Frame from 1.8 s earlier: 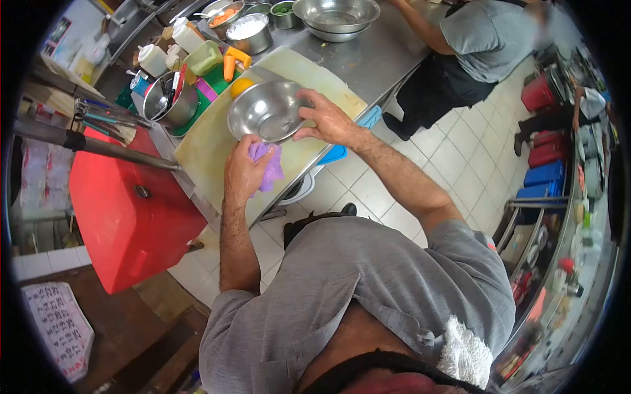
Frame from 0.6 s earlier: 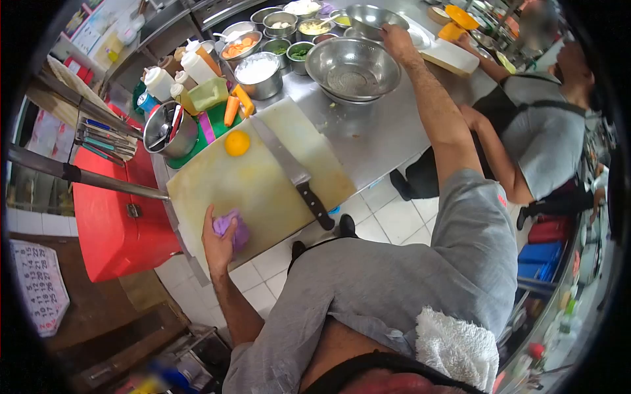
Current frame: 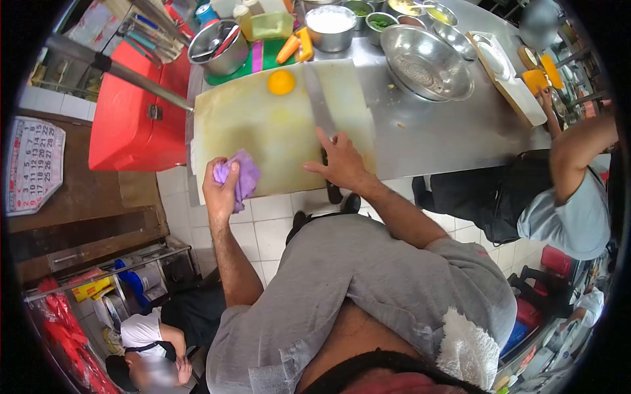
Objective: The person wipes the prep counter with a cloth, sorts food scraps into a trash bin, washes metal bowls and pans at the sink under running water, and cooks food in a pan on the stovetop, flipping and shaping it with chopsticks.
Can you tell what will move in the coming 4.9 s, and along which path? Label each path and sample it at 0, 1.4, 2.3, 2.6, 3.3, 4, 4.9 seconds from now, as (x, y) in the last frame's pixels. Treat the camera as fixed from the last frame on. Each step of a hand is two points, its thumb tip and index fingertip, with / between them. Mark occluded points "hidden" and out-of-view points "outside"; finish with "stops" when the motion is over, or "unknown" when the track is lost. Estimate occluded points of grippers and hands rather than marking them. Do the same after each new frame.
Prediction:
purple cloth: (239, 177) (226, 155) (180, 182) (229, 163) (329, 142) (391, 138) (345, 119)
black-handled chef's knife: (323, 123) (371, 119) (359, 142) (343, 146) (357, 98) (331, 106) (316, 122)
left hand: (236, 164)/(227, 161) (251, 85)/(241, 59) (157, 167)/(165, 157) (214, 146)/(227, 137) (297, 141)/(318, 122) (392, 129)/(369, 117) (374, 127)/(342, 107)
right hand: (315, 166)/(322, 132) (366, 163)/(372, 148) (354, 186)/(360, 171) (334, 191)/(342, 175) (392, 149)/(398, 131) (409, 165)/(404, 136) (401, 128)/(377, 125)

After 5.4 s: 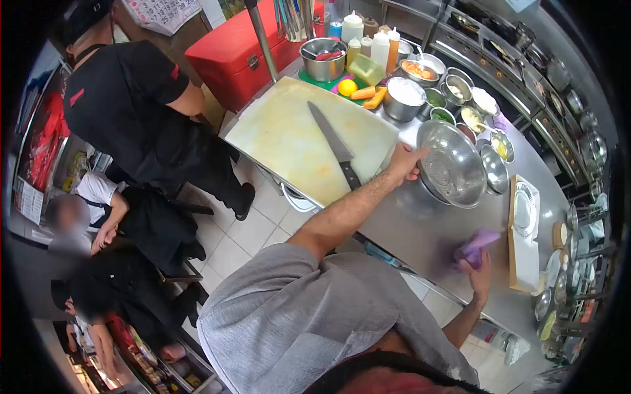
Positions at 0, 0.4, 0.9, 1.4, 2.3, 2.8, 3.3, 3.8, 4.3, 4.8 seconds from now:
purple cloth: (475, 247) (469, 238) (476, 251) (459, 212) (415, 150) (379, 224) (445, 173) (388, 251) (430, 217) (453, 179)
large steel colander: (451, 164) (443, 139) (328, 106) stops
medium steel mixing bowl: (435, 184) (435, 184) (435, 184) (429, 164) (324, 252) (355, 253) (355, 261) (350, 261) stops
lettuce and food scraps: hidden (461, 188) (461, 188) (456, 173) (339, 249) (367, 257) (369, 263) (358, 269) (362, 263) (360, 261)
crumpled clear plastic wrap: hidden hidden (428, 173) (419, 172) (311, 250) (344, 252) (345, 256) (337, 256) (340, 253) (337, 251)
left hand: (428, 150)/(416, 155) (409, 147)/(408, 140) (341, 143)/(348, 150) (420, 173)/(413, 166) (308, 258)/(305, 255) (342, 248)/(340, 242) (339, 258)/(337, 253) (332, 255)/(333, 249) stops
right hand: (467, 260)/(481, 247) (459, 237)/(473, 228) (479, 248)/(483, 243) (451, 203)/(456, 195) (409, 156)/(401, 146) (384, 236)/(372, 230) (445, 183)/(442, 174) (394, 258)/(393, 250) (427, 229)/(429, 224) (450, 179)/(453, 169)

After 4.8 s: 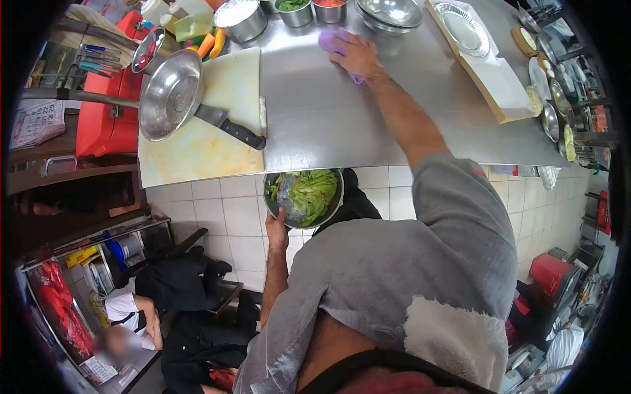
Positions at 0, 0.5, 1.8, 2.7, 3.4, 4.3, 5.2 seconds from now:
purple cloth: (340, 47) (357, 136) (519, 150) (355, 127) (339, 126) (360, 78) (408, 94)
large steel colander: (171, 95) (171, 95) (171, 95) (168, 96) (284, 65) (136, 203) (97, 201)
medium steel mixing bowl: (304, 196) (304, 191) (297, 236) (286, 73) hidden hidden hidden
lettuce and food scraps: (311, 194) (311, 191) (306, 229) (294, 71) hidden hidden hidden
brown wooden door with calendar: (54, 156) (54, 156) (54, 156) (54, 156) (54, 156) (54, 156) (38, 219)
crumpled clear plastic wrap: (288, 197) (288, 195) (284, 261) (270, 94) hidden hidden hidden
left hand: (282, 207)/(280, 201) (283, 207)/(280, 198) (280, 276)/(273, 264) (178, 112)/(177, 119) (269, 112)/(265, 106) (152, 247)/(150, 237) (106, 228)/(107, 224)
right hand: (338, 50)/(333, 38) (377, 157)/(373, 144) (531, 146)/(534, 149) (357, 172)/(346, 131) (354, 155)/(342, 130) (314, 108)/(320, 85) (44, 199)/(36, 182)

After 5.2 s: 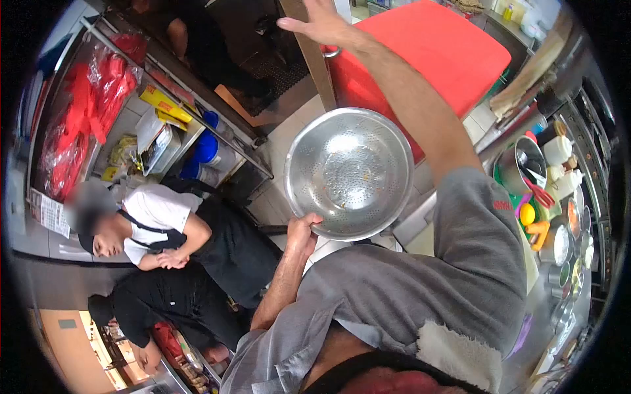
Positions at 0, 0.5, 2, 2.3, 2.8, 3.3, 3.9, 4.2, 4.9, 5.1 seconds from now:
large steel colander: (349, 174) (319, 76) outside outside outside outside (498, 20) (502, 23) stops
medium steel mixing bowl: hidden hidden outside outside outside outside (492, 26) (498, 31) (493, 40) (492, 41)
lettuce and food scraps: hidden hidden hidden hidden outside (457, 4) (492, 32) (497, 36) (494, 45) (492, 46)
brown wooden door with calendar: (311, 49) outside (273, 14) (273, 14) hidden hidden hidden hidden hidden hidden
crumpled clear plastic wrap: hidden hidden hidden hidden outside outside (488, 26) (495, 32) stops
thin red wrapper strip: hidden hidden hidden hidden hidden (464, 9) (493, 34) (496, 37) (491, 44) (490, 46)
left hand: (317, 217)/(316, 207) (290, 120)/(293, 114) outside/(351, 1) outside outside outside/(451, 1) (489, 24)/(489, 27) (486, 38)/(490, 40) (492, 35)/(492, 35) (489, 33)/(489, 32)
right hand: (284, 20)/outside (244, 42)/(250, 25) (365, 10)/outside (381, 2)/outside (427, 3)/(438, 5) (451, 12)/(460, 13) (486, 39)/(493, 42) (491, 43)/(497, 45) (485, 49)/(491, 52) (484, 51)/(490, 54)

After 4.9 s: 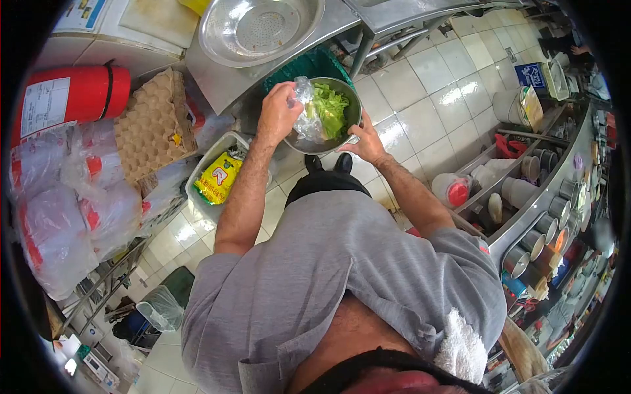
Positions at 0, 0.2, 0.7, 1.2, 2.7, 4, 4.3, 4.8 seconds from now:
medium steel mixing bowl: (322, 115) (323, 116) (327, 119) (314, 120) (315, 121) (307, 114) (308, 100) (337, 121)
lettuce and food scraps: (330, 109) (328, 111) (332, 113) (321, 113) (321, 116) (306, 112) (308, 105) (312, 96)
crumpled clear plastic wrap: (307, 110) (294, 111) (214, 165) (232, 164) stops
thin red wrapper strip: (308, 95) (305, 94) (309, 99) (293, 99) (296, 101) (222, 149) (231, 162) (243, 179)
left hand: (298, 104)/(293, 97) (283, 108)/(278, 103) (202, 173)/(196, 169) (296, 142)/(293, 137) (227, 176)/(222, 170) (224, 152)/(217, 154) (221, 190)/(209, 192) (222, 194)/(220, 196)
right hand: (340, 149)/(349, 132) (341, 149)/(350, 134) (346, 150)/(356, 136) (335, 152)/(344, 137) (333, 152)/(344, 139) (324, 137)/(334, 130) (335, 100)/(322, 109) (358, 122)/(338, 127)

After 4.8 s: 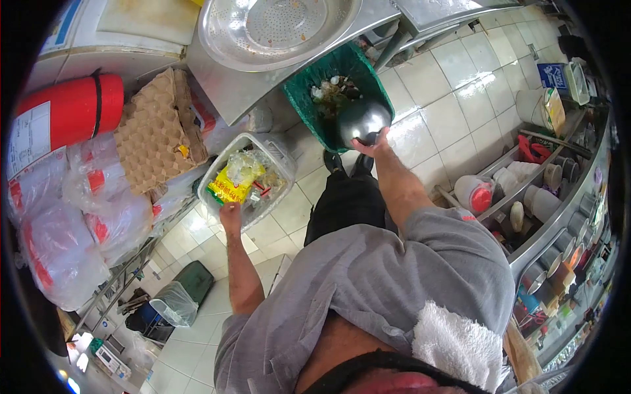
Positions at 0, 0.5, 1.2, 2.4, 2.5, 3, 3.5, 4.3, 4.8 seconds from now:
medium steel mixing bowl: (363, 123) (367, 124) outside outside outside outside (549, 18) stops
left hand: (237, 203)/(235, 205) (323, 136)/(326, 133) outside outside outside (549, 17)/(533, 8) (561, 39)/(547, 28) stops
right hand: (386, 125)/(364, 130) (387, 163)/(401, 139) unknown

